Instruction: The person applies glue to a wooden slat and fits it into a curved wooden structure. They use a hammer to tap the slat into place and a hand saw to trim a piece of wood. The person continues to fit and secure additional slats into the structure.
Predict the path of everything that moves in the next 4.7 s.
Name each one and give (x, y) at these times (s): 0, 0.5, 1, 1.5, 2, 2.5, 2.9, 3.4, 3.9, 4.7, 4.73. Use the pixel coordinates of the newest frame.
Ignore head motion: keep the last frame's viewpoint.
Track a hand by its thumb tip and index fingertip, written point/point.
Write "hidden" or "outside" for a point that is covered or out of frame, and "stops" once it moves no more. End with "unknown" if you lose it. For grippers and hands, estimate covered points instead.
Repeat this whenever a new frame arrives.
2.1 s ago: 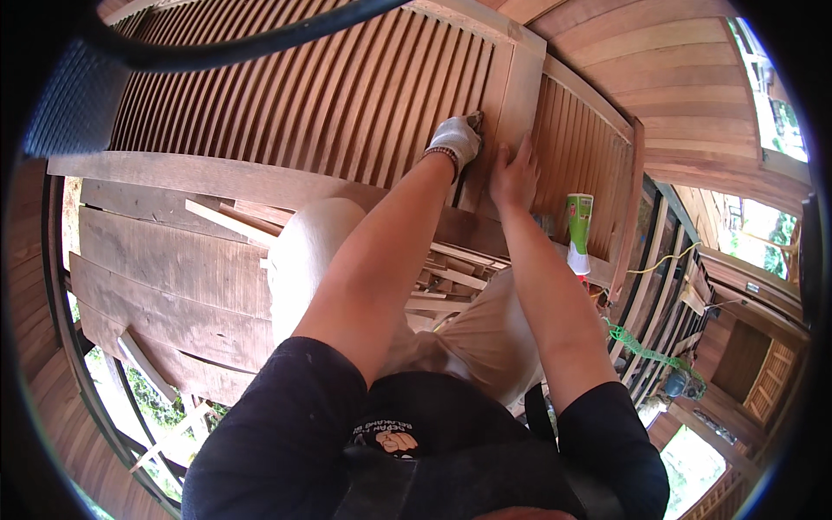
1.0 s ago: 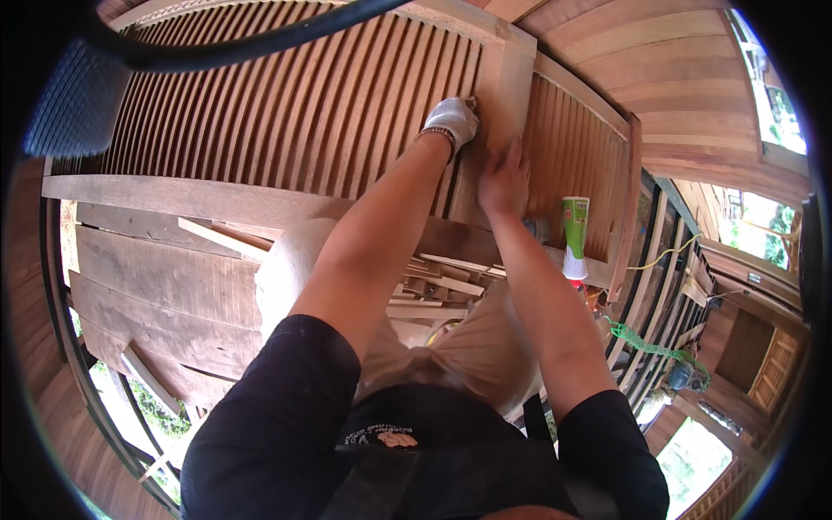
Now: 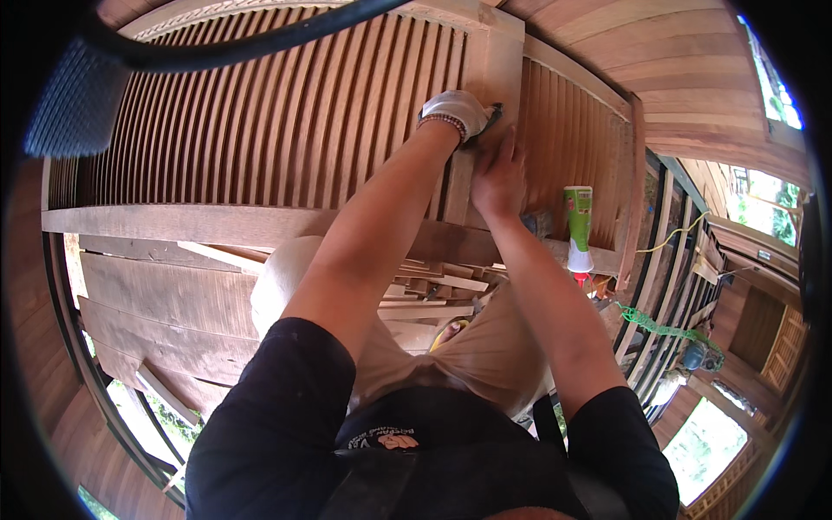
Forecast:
long wooden side rail of louvered door: (247, 226) (247, 226) (247, 226) (247, 226) (164, 244) (162, 241) (179, 244) (189, 242) (170, 247) (197, 244) (193, 243)
left hand: (492, 105)/(463, 116) (500, 99)/(468, 101) (497, 98)/(469, 100) (457, 139)/(443, 139) (281, 180)/(272, 178) (283, 185)/(278, 180) (280, 181)/(276, 178) (279, 178)/(274, 172) (287, 175)/(277, 167) (272, 179)/(263, 169) (272, 178)/(263, 166)
right hand: (485, 148)/(513, 128) (463, 155)/(513, 128) (454, 168)/(514, 130) (455, 159)/(513, 127) (451, 149)/(508, 123) (463, 144)/(515, 127) (468, 155)/(510, 127) (464, 165)/(503, 139) (470, 151)/(509, 125) (452, 152)/(507, 123) (450, 148)/(505, 119)

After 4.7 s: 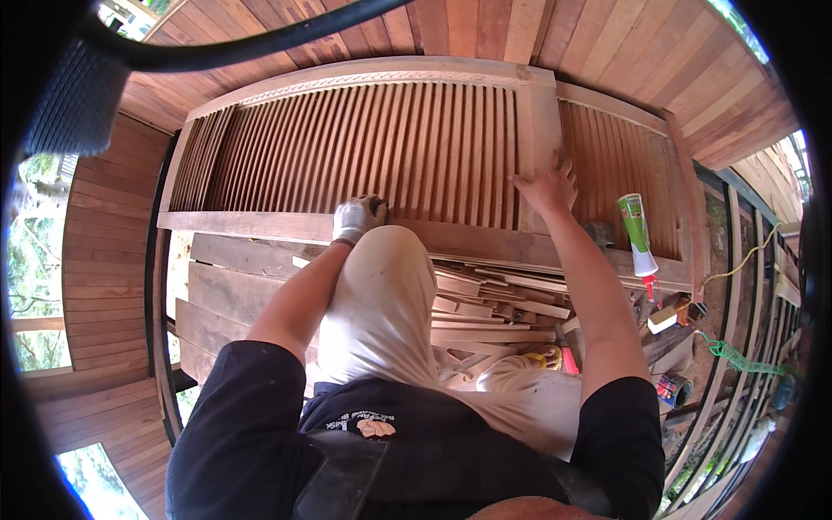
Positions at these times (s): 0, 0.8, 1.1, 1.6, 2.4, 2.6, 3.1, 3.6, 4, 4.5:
long wooden side rail of louvered door: (322, 227) (310, 225) (324, 225) (371, 225) stops
left hand: (385, 208)/(377, 201) (390, 204)/(381, 202) (384, 206)/(376, 201) (431, 162)/(426, 175) (543, 174)/(521, 182) (549, 175)/(526, 183) (549, 170)/(520, 182) (543, 173)/(517, 179) (533, 169)/(503, 170) (520, 166)/(499, 168)
right hand: (521, 182)/(559, 152) (523, 169)/(559, 141) (521, 168)/(555, 141) (543, 181)/(567, 166) (541, 191)/(566, 170) (544, 193)/(568, 171) (532, 200)/(571, 174) (527, 204)/(566, 175) (521, 200)/(565, 173) (518, 197)/(561, 172)

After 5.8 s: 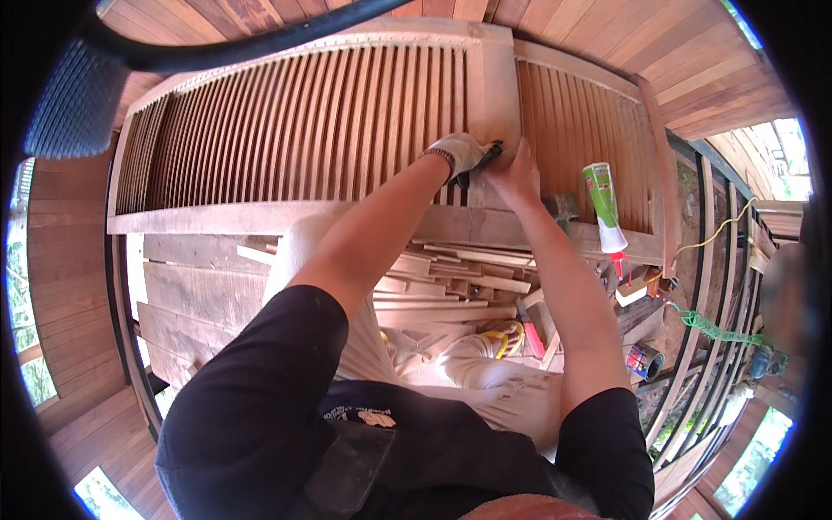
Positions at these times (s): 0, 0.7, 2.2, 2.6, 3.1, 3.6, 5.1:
long wooden side rail of louvered door: (279, 217) (279, 217) (317, 218) (341, 216) (363, 212) (374, 198) (372, 221)
left hand: (488, 148)/(474, 155) (495, 220)/(458, 184) (478, 249)/(464, 197) (478, 247)/(466, 200) (453, 197)/(450, 178) (449, 225)/(446, 208) (484, 245)/(490, 236)
right hand: (481, 169)/(523, 139) (509, 159)/(526, 142) (474, 138)/(515, 122) (474, 145)/(513, 126) (497, 124)/(511, 143) (500, 120)/(513, 141) (510, 154)/(500, 162)

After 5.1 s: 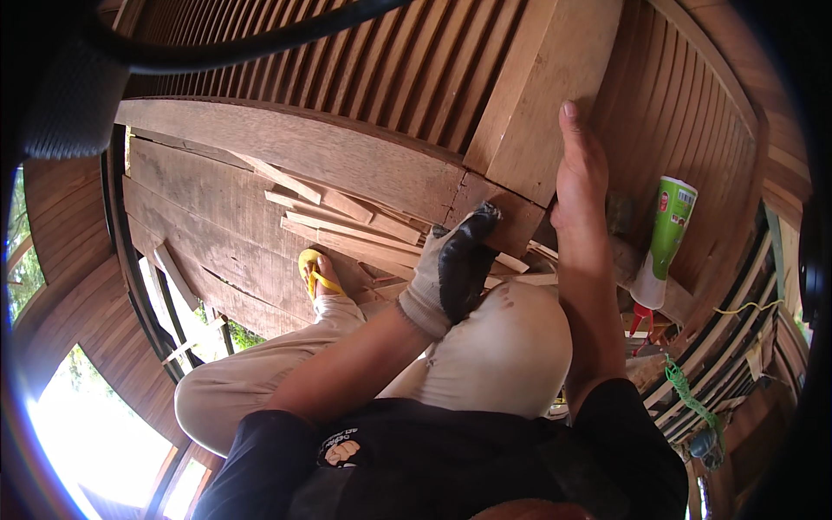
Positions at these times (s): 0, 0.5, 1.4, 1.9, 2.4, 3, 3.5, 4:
long wooden side rail of louvered door: (306, 144) (307, 141) (311, 136) (311, 140) (297, 137) (290, 139) stops
left hand: (478, 214)/(494, 201) (477, 202)/(493, 191) (468, 201)/(478, 233) (469, 212)/(479, 229) (441, 218)/(463, 148) (440, 225)/(459, 161) (433, 229)/(456, 169) (430, 226)/(458, 167)
right hand: (571, 100)/(551, 103) (562, 100)/(545, 109) (533, 69)/(609, 50) (534, 57)/(616, 23) stops

